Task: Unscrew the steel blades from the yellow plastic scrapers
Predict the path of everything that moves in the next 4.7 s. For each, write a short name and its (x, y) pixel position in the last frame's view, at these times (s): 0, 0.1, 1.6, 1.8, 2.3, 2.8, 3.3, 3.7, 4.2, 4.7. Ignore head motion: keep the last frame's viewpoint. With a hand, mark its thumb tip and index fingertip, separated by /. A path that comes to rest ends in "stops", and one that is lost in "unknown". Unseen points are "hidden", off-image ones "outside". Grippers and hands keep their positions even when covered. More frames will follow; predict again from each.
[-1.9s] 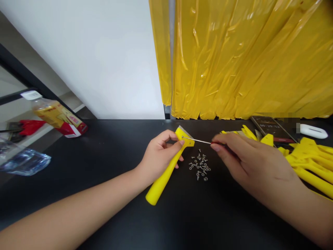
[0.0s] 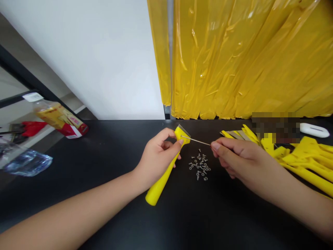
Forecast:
yellow scraper with steel blade: (167, 170) (167, 169) (129, 135) (126, 138) stops
red-handled screwdriver: (212, 145) (212, 148) (294, 186) (278, 167) (223, 145) (249, 133) (247, 131) (245, 129) (213, 142) hidden
yellow plastic scraper body: hidden hidden (292, 184) (290, 200) (180, 173) (168, 162) (169, 165) (169, 166) (172, 183) (172, 185)
flat steel blade: hidden hidden hidden hidden hidden hidden hidden hidden (204, 154) (204, 161)
left hand: (186, 142)/(179, 143) (186, 141)/(178, 142) (145, 128)/(142, 124) (155, 126)/(152, 119) (177, 134)/(190, 142) (178, 135)/(177, 140) (181, 139)/(181, 144) (182, 139)/(184, 145) (201, 158)/(202, 166) (202, 163)/(198, 169)
right hand: (211, 143)/(219, 162) (211, 138)/(218, 163) (277, 186)/(275, 177) (262, 173)/(274, 176) (209, 142)/(205, 138) (247, 141)/(250, 135) unknown

